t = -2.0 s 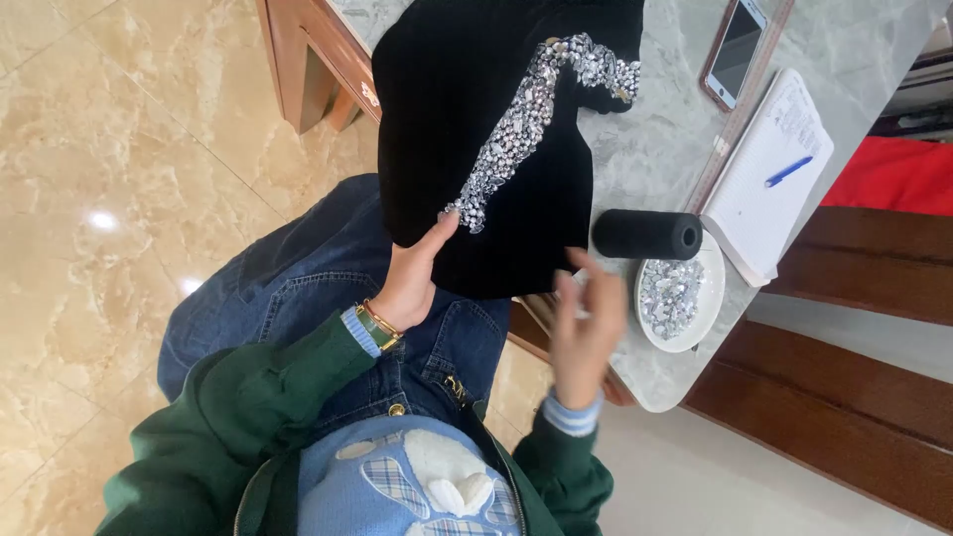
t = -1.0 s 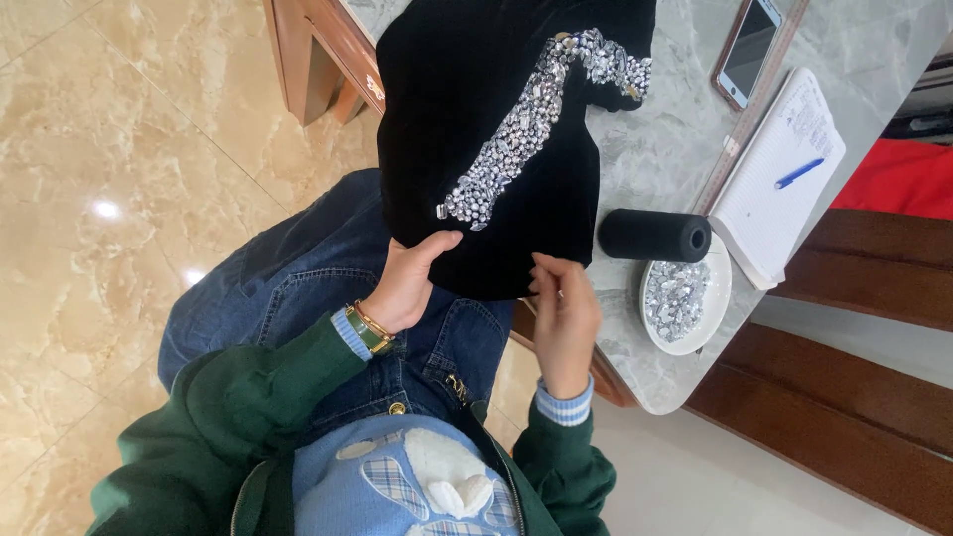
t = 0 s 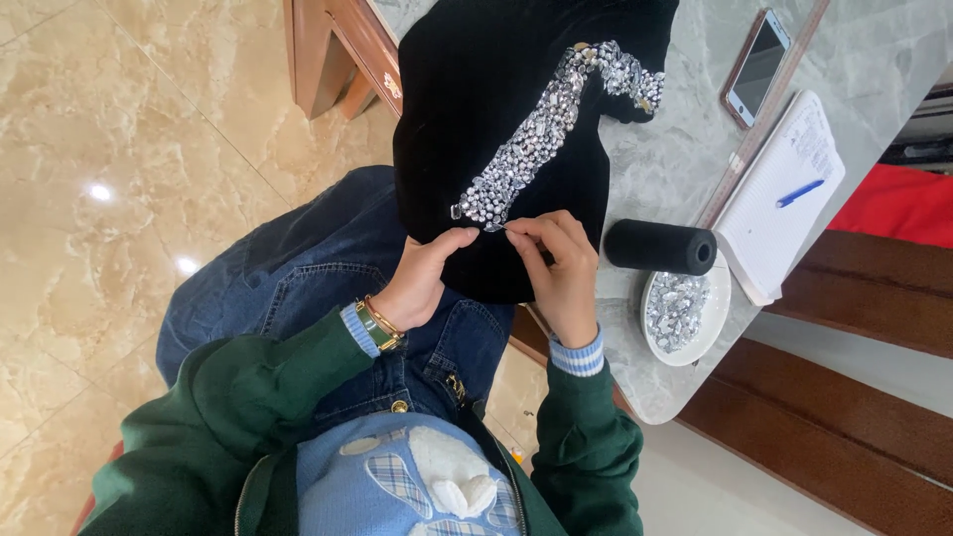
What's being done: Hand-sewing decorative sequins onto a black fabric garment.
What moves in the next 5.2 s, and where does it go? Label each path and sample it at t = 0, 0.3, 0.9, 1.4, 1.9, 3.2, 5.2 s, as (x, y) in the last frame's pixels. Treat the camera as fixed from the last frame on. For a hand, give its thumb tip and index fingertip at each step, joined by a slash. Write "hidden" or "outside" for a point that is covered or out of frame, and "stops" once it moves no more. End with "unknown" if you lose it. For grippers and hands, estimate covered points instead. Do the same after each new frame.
left hand: (484, 233)/(471, 213) (484, 232)/(465, 216) (479, 234)/(463, 224) (483, 237)/(470, 218) (490, 228)/(474, 199) (488, 229)/(469, 201) (476, 239)/(450, 203)
right hand: (509, 230)/(508, 228) (519, 224)/(517, 222) (517, 218)/(515, 219) (520, 215)/(516, 215) (528, 209)/(512, 208) (527, 213)/(507, 207) (595, 492)/(600, 500)

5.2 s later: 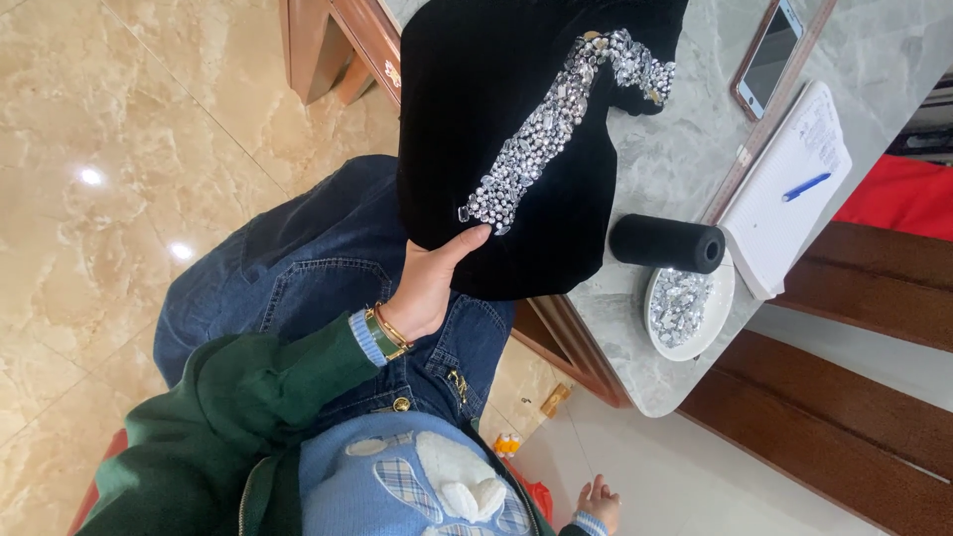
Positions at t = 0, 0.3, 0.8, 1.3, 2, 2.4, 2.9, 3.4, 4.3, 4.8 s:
black velvet garment with silver sequins: (517, 134) (515, 134) (516, 135) (531, 131) (532, 130) (531, 129) (532, 130) (534, 121) stops
threaded sewing needle: hidden hidden hidden hidden (570, 209) (567, 212) (564, 215) (562, 216) (564, 230) (566, 231)
left hand: (482, 235)/(454, 196) (481, 236)/(452, 195) (483, 236)/(457, 194) (554, 231)/(515, 180) (562, 228)/(531, 183) (563, 217)/(542, 189) (569, 222)/(547, 192) (567, 230)/(544, 193) (565, 225)/(532, 173) (559, 226)/(534, 176)
right hand: (593, 481)/(598, 489) (605, 490)/(595, 484) (597, 478)/(590, 477) (590, 312)/(611, 296) (571, 223)/(575, 210) (563, 223)/(557, 209) (567, 224)/(568, 210) (568, 223)/(572, 207) (564, 244)/(574, 219) (567, 244)/(578, 217)

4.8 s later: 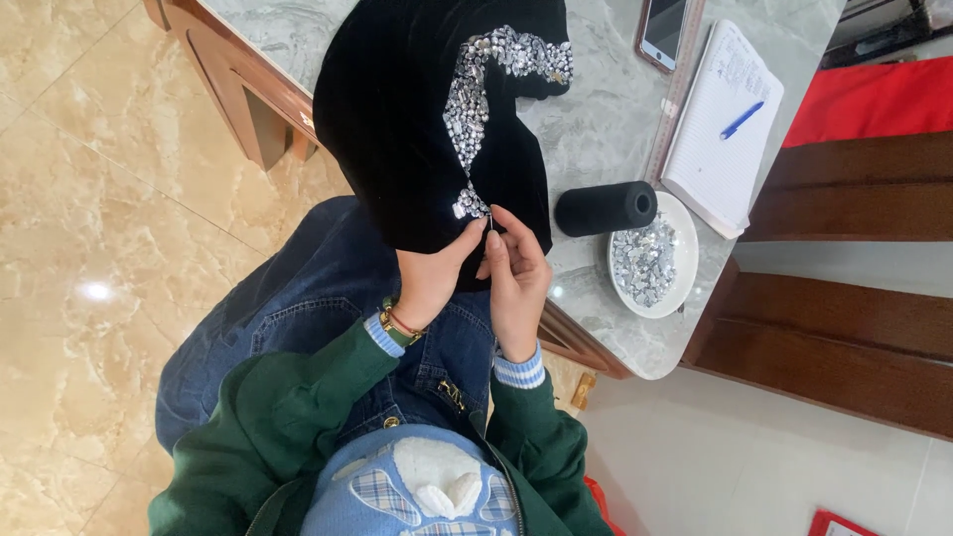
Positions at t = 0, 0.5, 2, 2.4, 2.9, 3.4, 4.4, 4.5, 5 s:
left hand: (485, 219)/(449, 180) (483, 221)/(459, 191) (482, 233)/(455, 195) (483, 229)/(452, 193) (463, 231)/(420, 189) (454, 231)/(401, 188) (445, 233)/(401, 200) (447, 235)/(406, 203) (433, 242)/(397, 210)
right hand: (494, 234)/(497, 206) (490, 234)/(496, 209) (512, 202)/(505, 213) (499, 215)/(501, 217) (705, 310)/(662, 305) (872, 395)/(870, 389) (669, 244)/(665, 243) (680, 253)/(672, 254) (533, 259)/(528, 256)

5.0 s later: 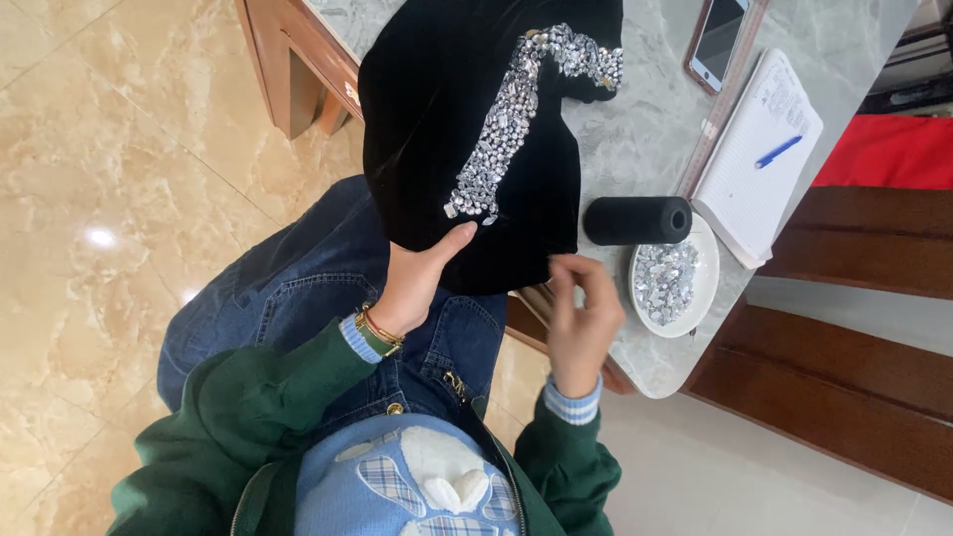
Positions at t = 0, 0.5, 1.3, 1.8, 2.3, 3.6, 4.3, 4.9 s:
left hand: (467, 233)/(434, 196) (464, 232)/(428, 197) (463, 235)/(437, 202) (464, 227)/(440, 198) (463, 229)/(437, 200) (473, 233)/(456, 205) (470, 246)/(444, 207) (466, 246)/(439, 203)
right hand: (566, 263)/(562, 260) (508, 227)/(503, 224) (499, 217)/(495, 215) (499, 214)/(497, 212) (506, 214)/(501, 210) (482, 235)/(478, 229) (507, 367)/(507, 365) (548, 436)/(546, 438)

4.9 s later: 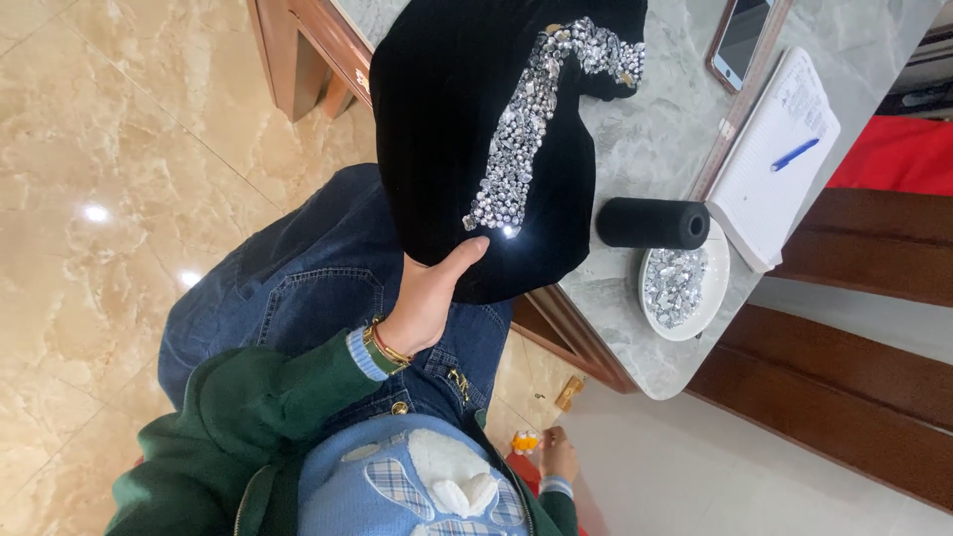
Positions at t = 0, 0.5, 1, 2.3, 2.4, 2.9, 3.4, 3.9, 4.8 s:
black velvet garment with silver sequins: (493, 134) (493, 129) (481, 126) (485, 127) (486, 128) (485, 128) (483, 131) (487, 129) (505, 106)
left hand: (481, 245)/(454, 199) (478, 237)/(438, 200) (464, 217)/(429, 178) (477, 234)/(442, 194) (478, 235)/(442, 194) (477, 231)/(441, 193) (475, 227)/(451, 193) (472, 241)/(454, 207) (554, 173)/(542, 156)
right hand: (547, 431)/(545, 432) (783, 389)/(752, 403) unknown

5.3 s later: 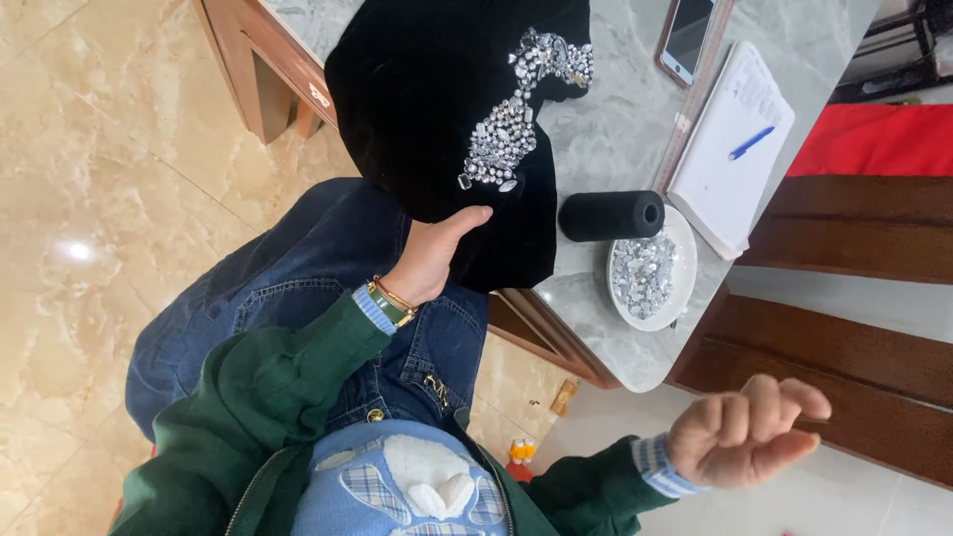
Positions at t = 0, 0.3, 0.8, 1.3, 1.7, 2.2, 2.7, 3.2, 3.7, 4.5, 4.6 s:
left hand: (488, 212)/(486, 196) (489, 209)/(475, 172) (495, 212)/(474, 181) (468, 190)/(450, 167) (456, 199)/(437, 171) (464, 204)/(442, 172) (462, 206)/(438, 176) (458, 208)/(434, 184) (467, 208)/(439, 183) (471, 216)/(445, 194) (470, 216)/(444, 193)
right hand: (796, 425)/(801, 397) (681, 320)/(693, 306) (666, 290)/(667, 279) (620, 259)/(622, 260) (622, 259)/(626, 258) (628, 260)/(630, 260) (483, 204)/(483, 200) (461, 216)/(461, 206) (468, 216)/(470, 208) (464, 217)/(463, 212) (465, 217)/(462, 212)

